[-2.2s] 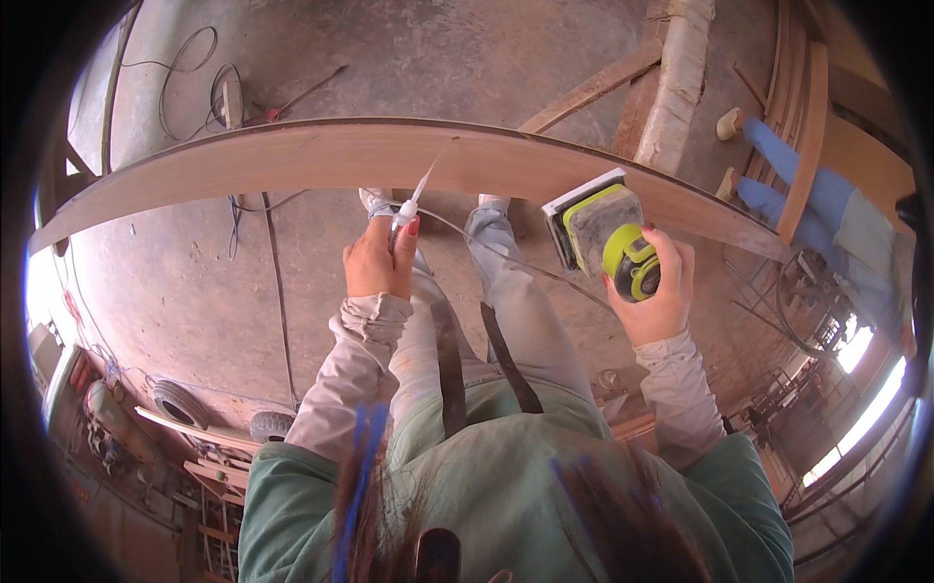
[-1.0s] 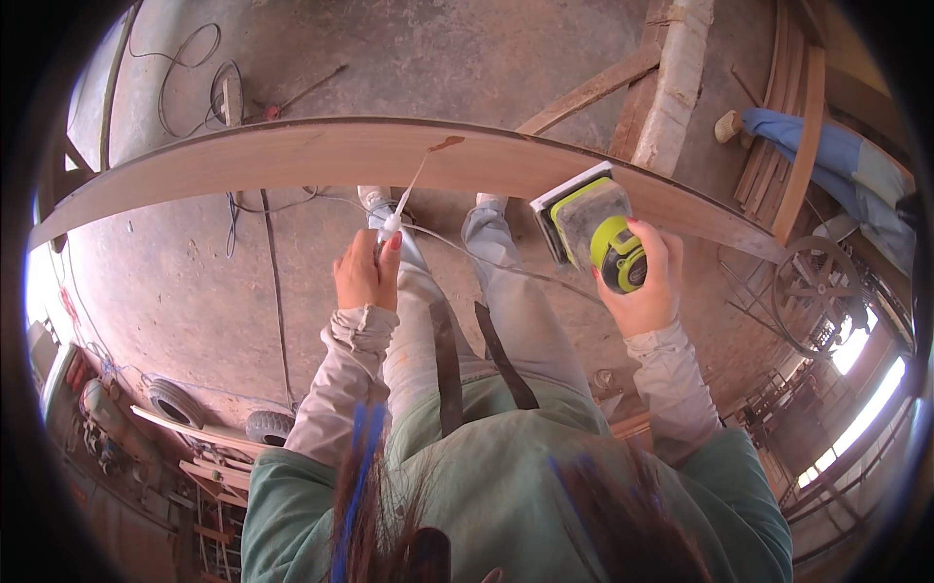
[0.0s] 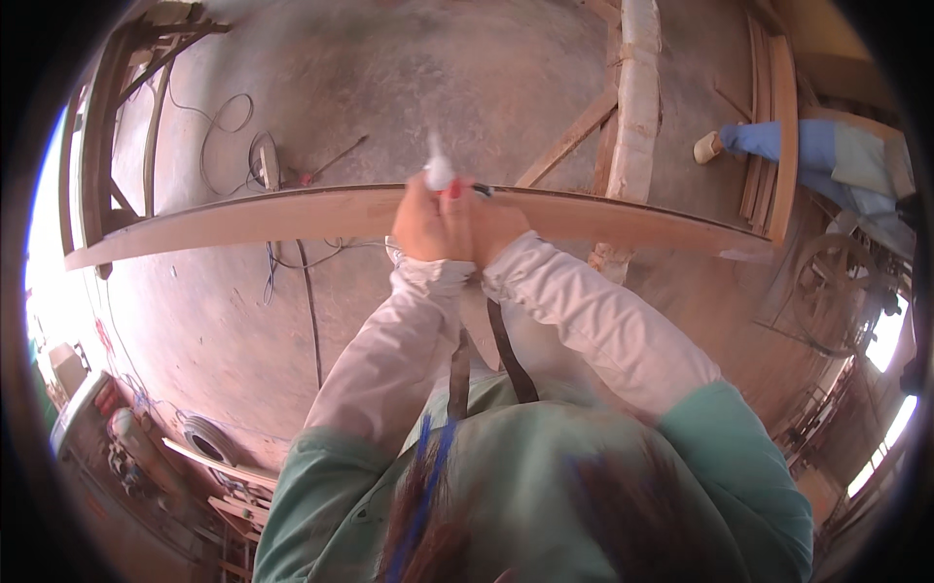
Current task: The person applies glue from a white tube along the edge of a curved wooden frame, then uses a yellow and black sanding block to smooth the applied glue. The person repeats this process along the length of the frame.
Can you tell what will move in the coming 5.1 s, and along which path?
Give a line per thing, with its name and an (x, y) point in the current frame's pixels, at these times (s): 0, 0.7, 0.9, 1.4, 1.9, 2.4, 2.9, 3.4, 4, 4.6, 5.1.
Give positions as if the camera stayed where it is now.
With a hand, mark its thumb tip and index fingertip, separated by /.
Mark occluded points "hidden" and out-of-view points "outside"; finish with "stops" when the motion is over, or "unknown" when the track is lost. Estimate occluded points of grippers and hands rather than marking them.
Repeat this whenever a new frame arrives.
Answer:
white glue bottle with long nozzle: (438, 171) (307, 194) (327, 183) (577, 201) (328, 198) (579, 192) (379, 192) (563, 205) (435, 171) (444, 177) (508, 197)
yellow-green and black palm sander: (476, 198) (375, 198) (389, 195) (512, 216) (392, 201) (514, 211) (438, 206) (504, 226) (411, 210) (416, 214) (460, 226)
left hand: (450, 178)/(448, 179) (318, 198)/(329, 193) (339, 185)/(348, 188) (581, 218)/(561, 201) (340, 202)/(351, 199) (588, 211)/(564, 195) (398, 197)/(402, 193) (570, 222)/(546, 213) (449, 189)/(433, 183) (457, 193)/(441, 189) (508, 216)/(490, 202)
right hand: (442, 222)/(450, 201) (337, 229)/(352, 205) (351, 222)/(367, 200) (536, 243)/(536, 220) (355, 230)/(372, 215) (543, 240)/(549, 218) (405, 237)/(411, 208) (536, 263)/(543, 235) (443, 240)/(436, 207) (463, 243)/(452, 209) (495, 257)/(489, 226)

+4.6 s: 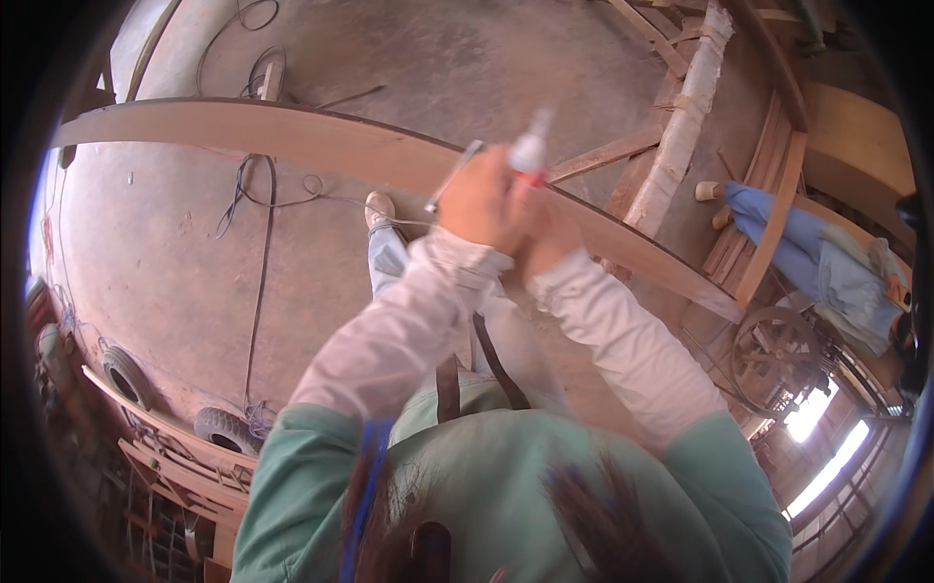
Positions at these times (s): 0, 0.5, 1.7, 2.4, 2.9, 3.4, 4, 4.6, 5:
white glue bottle with long nozzle: (527, 153) (587, 198) (399, 225) (366, 215) (361, 213) (364, 220) (326, 214) (367, 70) (488, 89)
yellow-green and black palm sander: (461, 181) (504, 208) (592, 255) (565, 245) (558, 244) (553, 241) (453, 192) (417, 134) (413, 147)
left hand: (539, 175)/(516, 165) (581, 216)/(564, 196) (413, 236)/(399, 247) (374, 227)/(355, 242) (368, 226)/(350, 240) (372, 233)/(353, 244) (335, 221)/(343, 223) (378, 80)/(379, 96) (495, 111)/(473, 114)
right hand: (502, 227)/(503, 188) (533, 251)/(537, 218) (600, 292)/(625, 248) (578, 286)/(603, 235) (575, 284)/(597, 234) (571, 280)/(589, 229) (471, 236)/(457, 184) (377, 177)/(378, 126) (443, 192)/(450, 137)

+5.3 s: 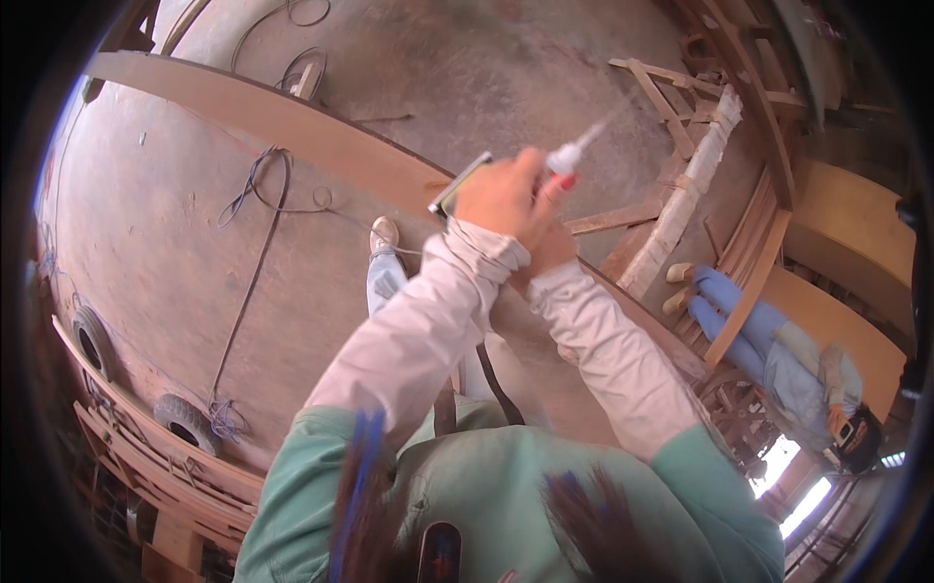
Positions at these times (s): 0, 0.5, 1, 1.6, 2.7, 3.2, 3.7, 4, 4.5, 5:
white glue bottle with long nozzle: (563, 157) (531, 125) (573, 153) (505, 95) (457, 71) (551, 143) (541, 134) (430, 61) (524, 114) (569, 150)
yellow-green and black palm sander: (464, 188) (436, 169) (474, 187) (400, 172) (366, 167) (453, 178) (443, 184) (434, 182) (418, 178) (463, 186)
left hand: (561, 179)/(537, 169) (541, 148)/(510, 145) (578, 178)/(547, 166) (515, 118)/(484, 119) (471, 93)/(444, 97) (561, 168)/(529, 155) (545, 157)/(516, 150) (443, 84)/(423, 87) (531, 138)/(505, 124) (573, 176)/(549, 155)
right hand: (486, 234)/(500, 190) (465, 217)/(477, 171) (507, 236)/(516, 200) (445, 196)/(455, 150) (419, 176)/(427, 128) (484, 222)/(491, 184) (476, 222)/(487, 182) (397, 170)/(408, 129) (459, 200)/(465, 161) (494, 224)/(504, 177)

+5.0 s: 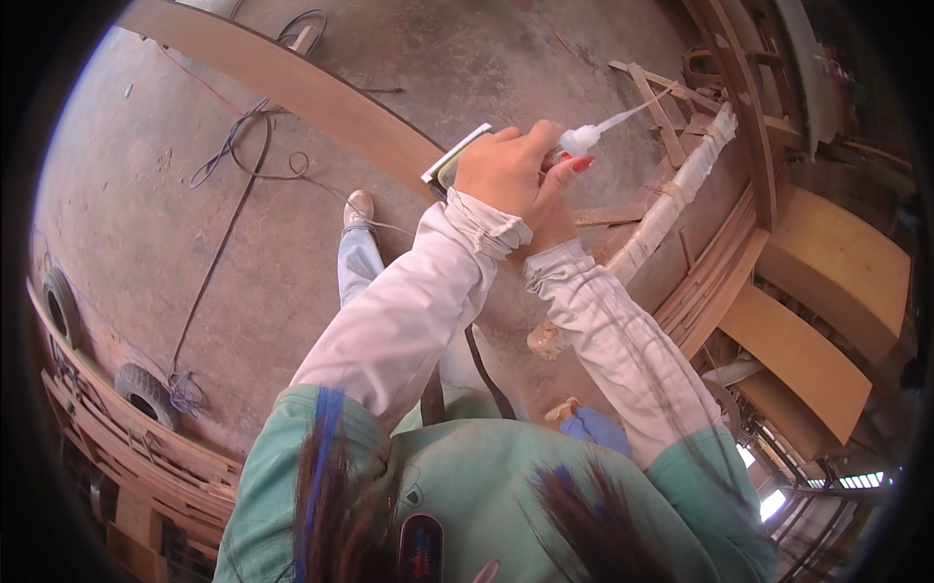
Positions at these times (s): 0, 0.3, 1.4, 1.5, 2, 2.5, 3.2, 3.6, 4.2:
white glue bottle with long nozzle: (578, 140) (607, 172) (581, 146) (590, 152) (628, 257) (608, 268) (626, 285) (509, 179) (631, 310)
yellow-green and black palm sander: (458, 163) (485, 179) (460, 166) (468, 170) (524, 238) (523, 246) (560, 264) (511, 210) (578, 285)
left hand: (579, 166)/(556, 142) (602, 197)/(579, 170) (582, 171)/(561, 148) (589, 179)/(568, 155) (617, 274)/(604, 248) (609, 290)/(596, 268) (622, 299)/(616, 280) (522, 194)/(512, 189) (629, 321)/(627, 303)
right hand: (485, 206)/(502, 159) (506, 223)/(527, 181) (489, 213)/(509, 171) (497, 216)/(516, 173) (538, 284)/(560, 246) (532, 293)/(548, 269) (565, 304)/(577, 285) (480, 213)/(486, 199) (586, 323)/(590, 309)

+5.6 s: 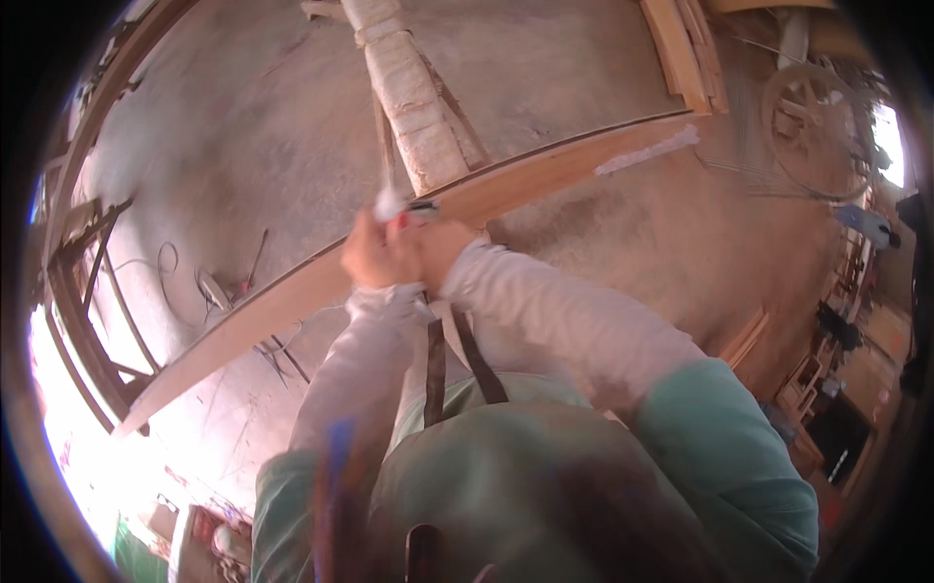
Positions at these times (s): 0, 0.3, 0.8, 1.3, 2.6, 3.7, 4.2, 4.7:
white glue bottle with long nozzle: (390, 206) (578, 149) (457, 195) (244, 305) (400, 216) (595, 132) (485, 191) (225, 320)
yellow-green and black palm sander: (420, 216) (495, 190) (416, 232) (293, 287) (376, 230) (525, 176) (450, 222) (283, 292)
left hand: (404, 211)/(392, 211) (577, 167)/(558, 157) (466, 213)/(439, 198) (254, 306)/(256, 297) (404, 230)/(382, 217) (600, 148)/(577, 143) (496, 205)/(470, 196) (232, 321)/(245, 310)
right hand: (403, 256)/(397, 241) (549, 215)/(543, 191) (454, 255)/(446, 234) (297, 325)/(288, 318) (427, 269)/(418, 251) (570, 193)/(563, 176) (494, 240)/(485, 225) (282, 331)/(272, 318)

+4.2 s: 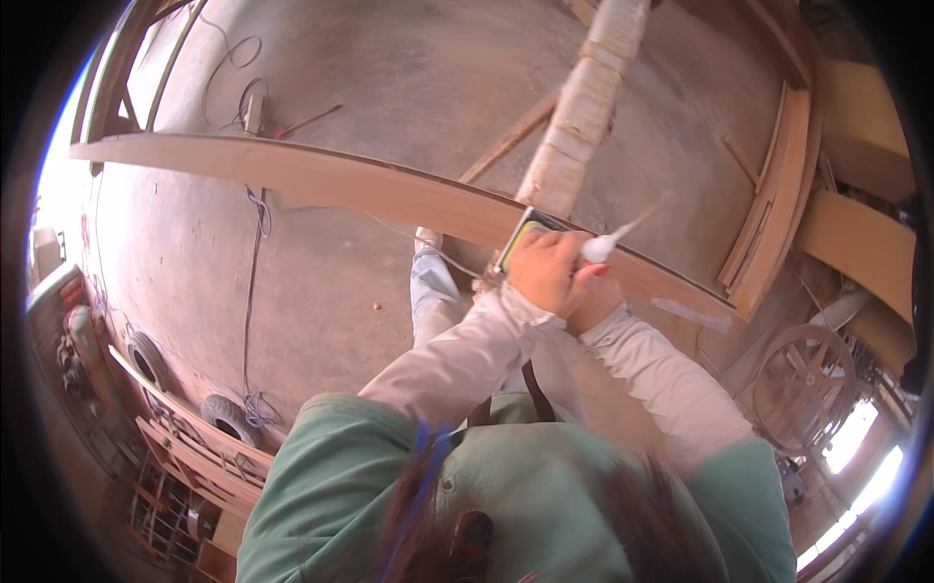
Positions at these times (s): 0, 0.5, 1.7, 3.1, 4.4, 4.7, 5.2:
white glue bottle with long nozzle: (597, 249) (273, 143) (528, 223) (724, 313) (724, 283) (752, 324) (559, 242)
yellow-green and black palm sander: (528, 243) (341, 171) (496, 207) (656, 288) (652, 265) (689, 300) (576, 241)
left hand: (596, 267)/(582, 243) (281, 150)/(299, 152) (531, 240)/(523, 218) (718, 326)/(711, 307) (715, 295)/(713, 285) (744, 334)/(739, 318) (556, 246)/(564, 244)
right hand: (550, 287)/(553, 270) (307, 203)/(307, 183) (503, 277)/(503, 257) (666, 326)/(675, 306) (666, 307)/(671, 293) (699, 326)/(706, 315) (552, 282)/(544, 264)

